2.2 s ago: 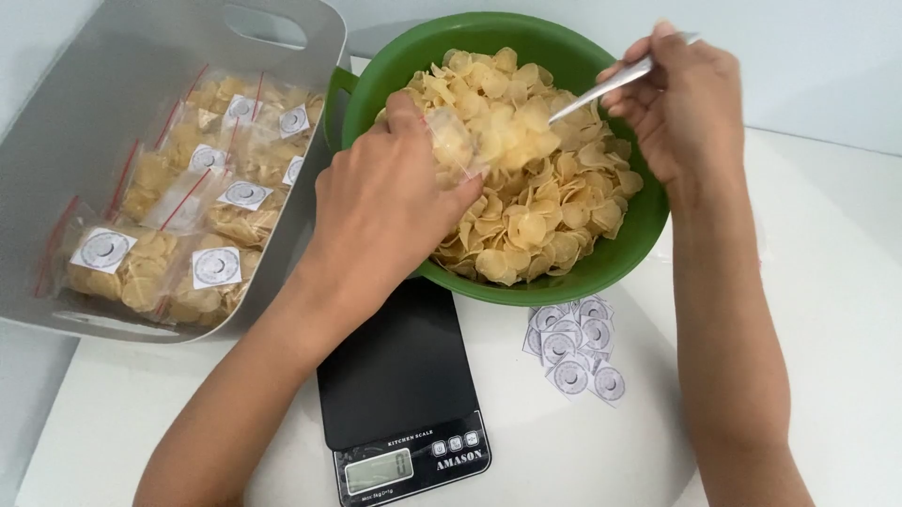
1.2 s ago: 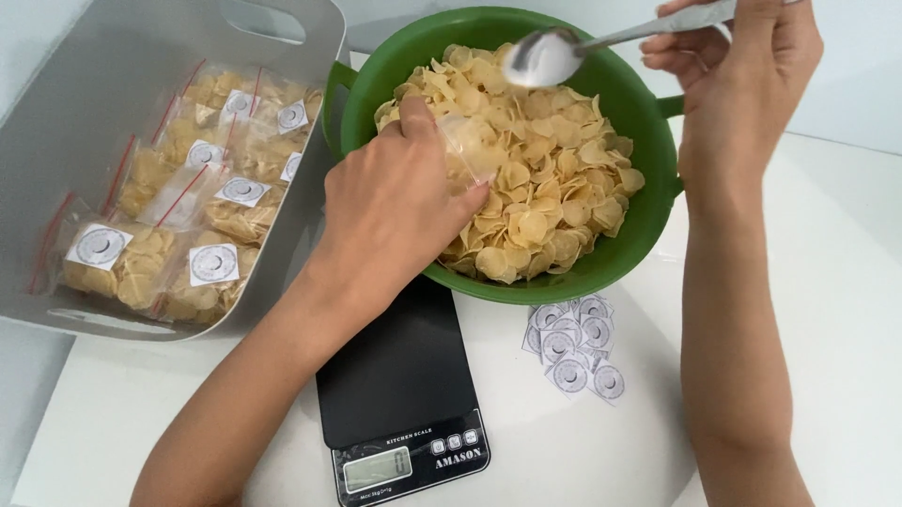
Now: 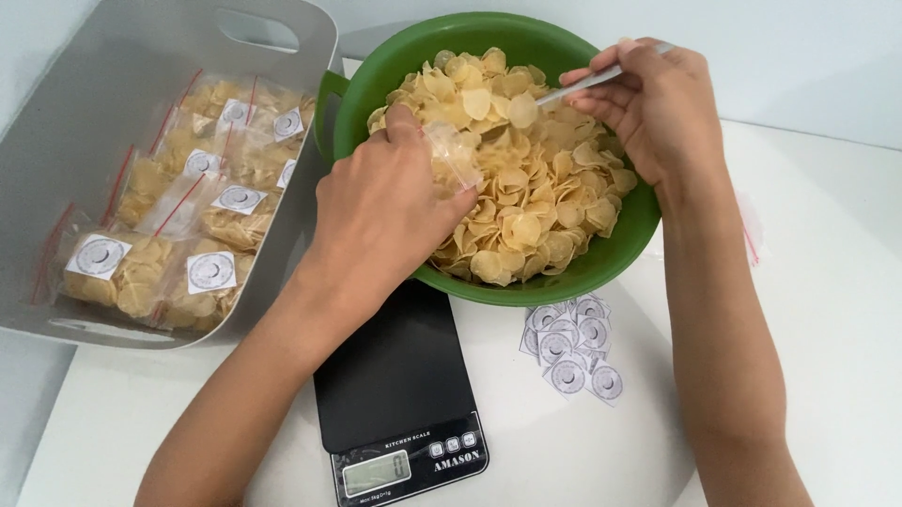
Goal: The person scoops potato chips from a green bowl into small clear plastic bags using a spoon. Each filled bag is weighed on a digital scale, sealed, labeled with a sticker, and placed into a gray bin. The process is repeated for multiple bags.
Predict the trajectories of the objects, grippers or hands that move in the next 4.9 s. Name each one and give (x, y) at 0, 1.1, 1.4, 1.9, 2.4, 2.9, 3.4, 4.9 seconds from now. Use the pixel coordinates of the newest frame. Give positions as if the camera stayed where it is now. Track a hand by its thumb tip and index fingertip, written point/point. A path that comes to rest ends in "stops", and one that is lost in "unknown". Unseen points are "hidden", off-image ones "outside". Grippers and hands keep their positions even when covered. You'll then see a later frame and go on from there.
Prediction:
metal spoon: (567, 90) (542, 107) (635, 32) (588, 63) (603, 70) (572, 88) (568, 81) (616, 73)
right hand: (621, 50)/(597, 69) (622, 36)/(552, 77) outside/(700, 8) (644, 14)/(603, 44) (677, 12)/(623, 49) (637, 36)/(598, 65) (633, 40)/(598, 62) outside/(646, 36)

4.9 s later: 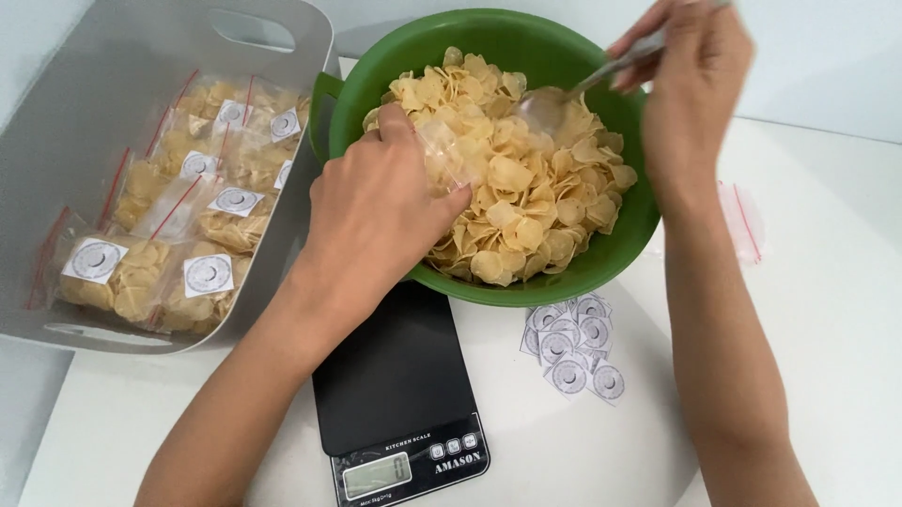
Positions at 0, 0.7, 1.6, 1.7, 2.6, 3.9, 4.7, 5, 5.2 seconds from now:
metal spoon: (609, 68) (566, 109) (565, 112) (569, 106) (605, 56) (568, 100) (569, 123) (568, 121) (573, 105)
right hand: outside/(638, 30) (595, 44)/(567, 89) (612, 40)/(585, 75) (620, 35)/(594, 65) outside/(661, 18) (616, 31)/(575, 72) (602, 49)/(575, 94) (610, 44)/(585, 81) (631, 32)/(596, 68)

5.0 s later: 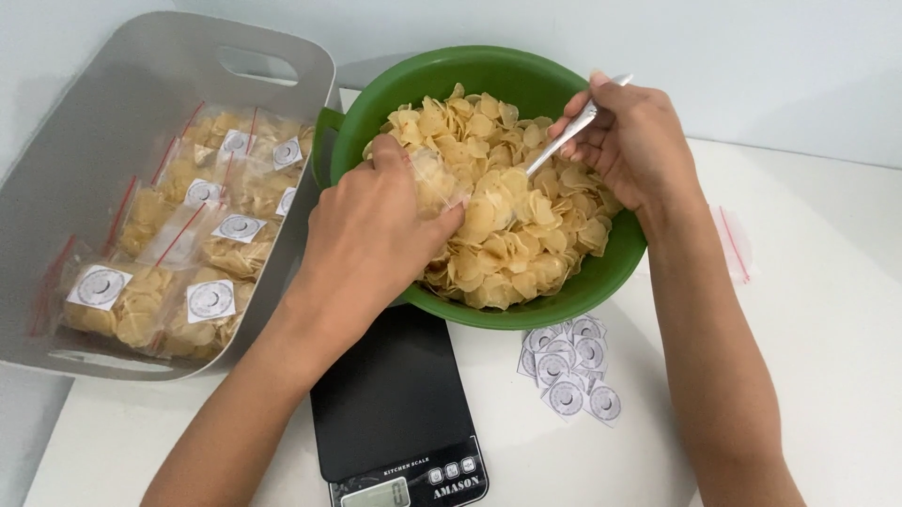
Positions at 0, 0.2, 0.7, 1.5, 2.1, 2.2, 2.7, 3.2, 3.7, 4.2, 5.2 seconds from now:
metal spoon: (555, 145) (560, 131) (521, 129) (569, 111) (534, 147) (540, 144) (554, 137) (566, 110) (549, 111) (544, 106) (525, 126)
right hand: (593, 75)/(570, 108) (611, 65)/(579, 97) (587, 64)/(532, 104) (614, 46)/(573, 92) (553, 89)/(531, 133) (560, 84)/(537, 126) (590, 71)/(563, 111) (627, 52)/(592, 79) (629, 45)/(569, 89) (590, 58)/(555, 90) (560, 88)/(532, 114)

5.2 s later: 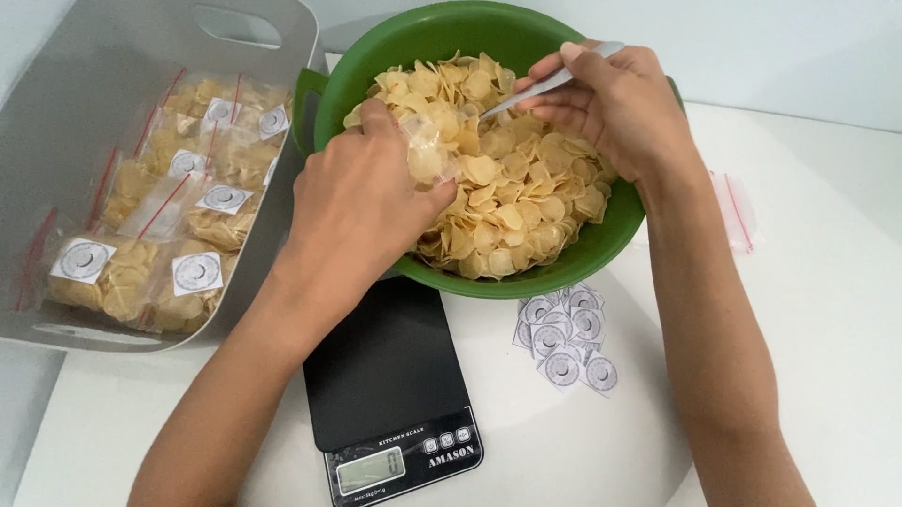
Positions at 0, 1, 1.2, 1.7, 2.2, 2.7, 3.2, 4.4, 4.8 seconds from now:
metal spoon: (524, 94) (534, 87) (535, 88) (617, 64) (568, 90) (554, 102) (550, 110) (537, 94) (593, 59)
right hand: (563, 51)/(533, 80) (640, 9)/(594, 38) (611, 9)/(541, 66) outside/(636, 31) (600, 23)/(564, 69) (572, 41)/(547, 90) (582, 36)/(560, 82) (624, 33)/(542, 75) outside/(613, 24)

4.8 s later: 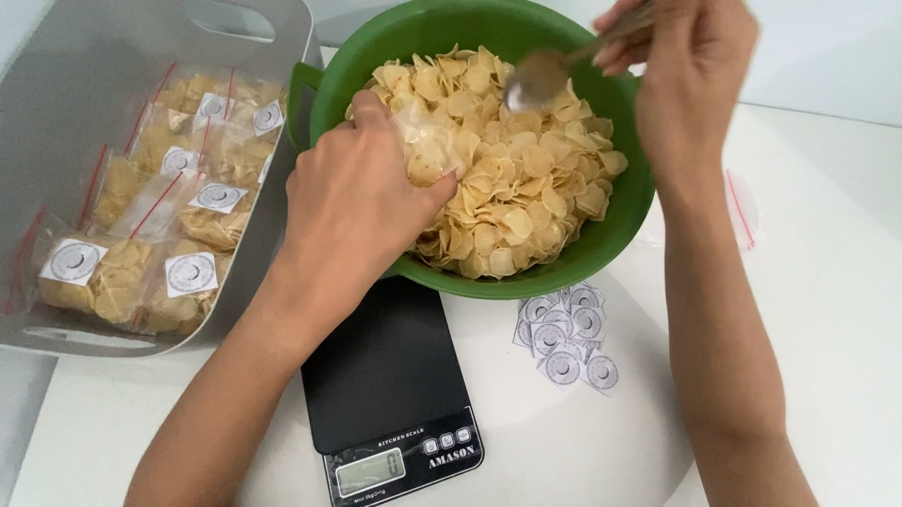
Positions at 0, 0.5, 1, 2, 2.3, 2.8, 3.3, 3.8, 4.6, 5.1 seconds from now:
metal spoon: (592, 49) (574, 89) (544, 109) (539, 81) (575, 46) (580, 196) (539, 214) stops
small clear zip bag: (427, 145) (420, 142) (426, 151) (437, 150) (436, 145) (411, 107) (398, 81) (502, 73) (507, 94) (512, 108)
left hand: (457, 176)/(368, 126) (447, 174)/(363, 117) (453, 199)/(368, 139) (461, 195)/(377, 111) (457, 190)/(369, 108) (449, 136)/(379, 85) (494, 116)/(370, 3) (464, 91)/(458, 1) (512, 140)/(492, 79) (525, 183)/(495, 88)
right hand: outside/(612, 13) (609, 4)/(580, 56) (560, 47)/(542, 89) (610, 7)/(550, 60) outside (613, 284)/(561, 219) (489, 237)/(496, 106) (505, 126)/(508, 26) (525, 102)/outside (595, 20)/(552, 20)

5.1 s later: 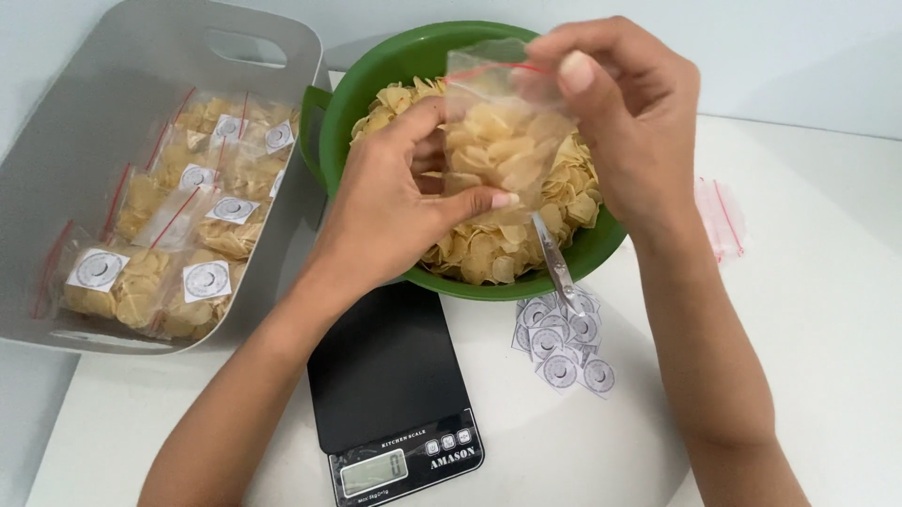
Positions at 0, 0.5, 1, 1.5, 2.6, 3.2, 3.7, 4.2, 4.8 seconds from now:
small clear zip bag: (500, 134) (487, 136) (392, 198) (310, 359) (335, 370) (337, 370) (337, 370) (337, 370) (332, 379)
left hand: (515, 202)/(487, 115) (490, 180)/(470, 115) (380, 231)/(378, 178) (284, 360)/(291, 367) (297, 384)/(237, 334) (240, 392)/(228, 366) (243, 390)/(238, 369) (275, 334)/(269, 296) (311, 359)/(319, 346)
right hand: (570, 57)/(536, 55) (537, 74)/(525, 85) (525, 73)/(539, 42) (502, 75)/(512, 52) (512, 83)/(520, 68) (510, 81)/(516, 70) (509, 91)/(518, 82) (499, 87)/(501, 83) (489, 91)/(488, 85)

